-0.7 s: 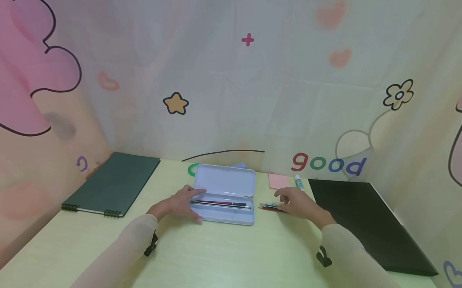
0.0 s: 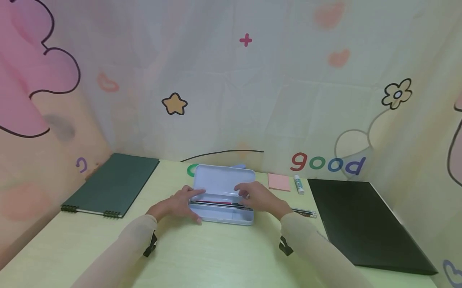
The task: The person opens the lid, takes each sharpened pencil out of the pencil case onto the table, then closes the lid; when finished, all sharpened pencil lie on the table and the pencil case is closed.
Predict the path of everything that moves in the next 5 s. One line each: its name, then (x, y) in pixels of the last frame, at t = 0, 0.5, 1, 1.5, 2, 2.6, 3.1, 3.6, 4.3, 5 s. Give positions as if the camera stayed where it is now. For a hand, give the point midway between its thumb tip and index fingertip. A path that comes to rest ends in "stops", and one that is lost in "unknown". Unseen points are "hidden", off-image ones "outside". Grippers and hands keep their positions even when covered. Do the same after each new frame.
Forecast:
black striped pencil: (220, 205) (220, 205) (220, 205) (220, 205) (220, 205) (220, 205) (220, 205) (219, 205) (222, 205) (239, 204)
right hand: (239, 193) (225, 198) (220, 200) (220, 201) (220, 200) (219, 201) (220, 200) (219, 200) (222, 202) (232, 200)

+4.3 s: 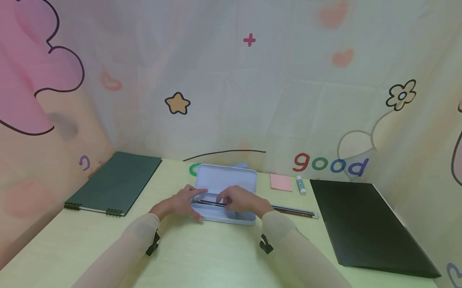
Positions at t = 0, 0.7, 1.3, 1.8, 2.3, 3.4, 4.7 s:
black striped pencil: (224, 205) (241, 204) (263, 206) (283, 210) (286, 215) stops
right hand: (224, 202) (234, 200) (254, 201) (275, 206) (285, 213) (285, 207) (228, 198)

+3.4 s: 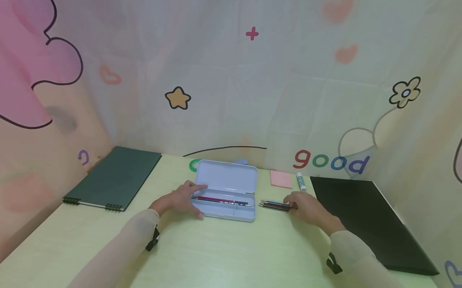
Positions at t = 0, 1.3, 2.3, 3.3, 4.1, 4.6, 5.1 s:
dark blue pencil: (224, 202) hidden (223, 202) (247, 200) (283, 207) (288, 212) (289, 213)
right hand: (285, 204) (228, 194) (226, 199) (243, 196) (276, 203) (288, 210) (289, 210)

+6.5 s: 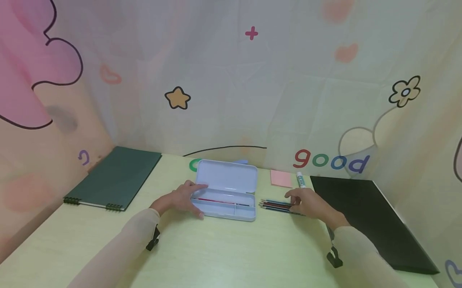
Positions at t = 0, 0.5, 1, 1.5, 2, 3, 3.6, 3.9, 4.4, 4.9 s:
red pencil: (224, 202) (224, 202) (224, 202) (224, 202) (225, 201) (230, 201) (252, 201) (266, 204) (288, 209) (291, 214)
right hand: (286, 200) (257, 191) (230, 197) (226, 198) (226, 200) (228, 198) (249, 199) (262, 202) (284, 207) (290, 212)

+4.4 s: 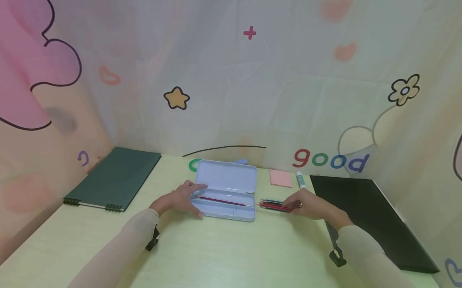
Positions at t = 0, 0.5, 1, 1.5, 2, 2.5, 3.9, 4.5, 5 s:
red and white striped pencil: (224, 202) (224, 202) (224, 202) (224, 202) (224, 202) (224, 202) (223, 201) (229, 200) (238, 201)
right hand: (284, 207) (290, 211) (289, 209) (288, 207) (280, 202) (242, 192) (224, 199) (228, 198) (235, 199)

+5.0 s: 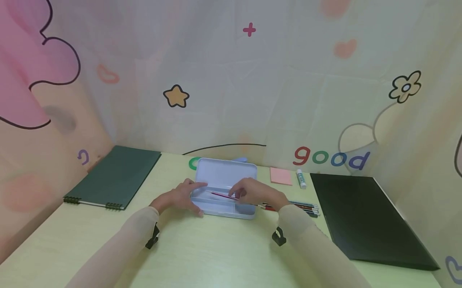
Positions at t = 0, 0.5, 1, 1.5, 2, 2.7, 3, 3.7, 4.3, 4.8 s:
red and white striped pencil: (238, 199) (252, 201) (268, 205) (283, 208) (288, 212) stops
right hand: (235, 197) (247, 198) (262, 200) (278, 205) (287, 210) (287, 209) (289, 209) (288, 206) (279, 197) (253, 185)

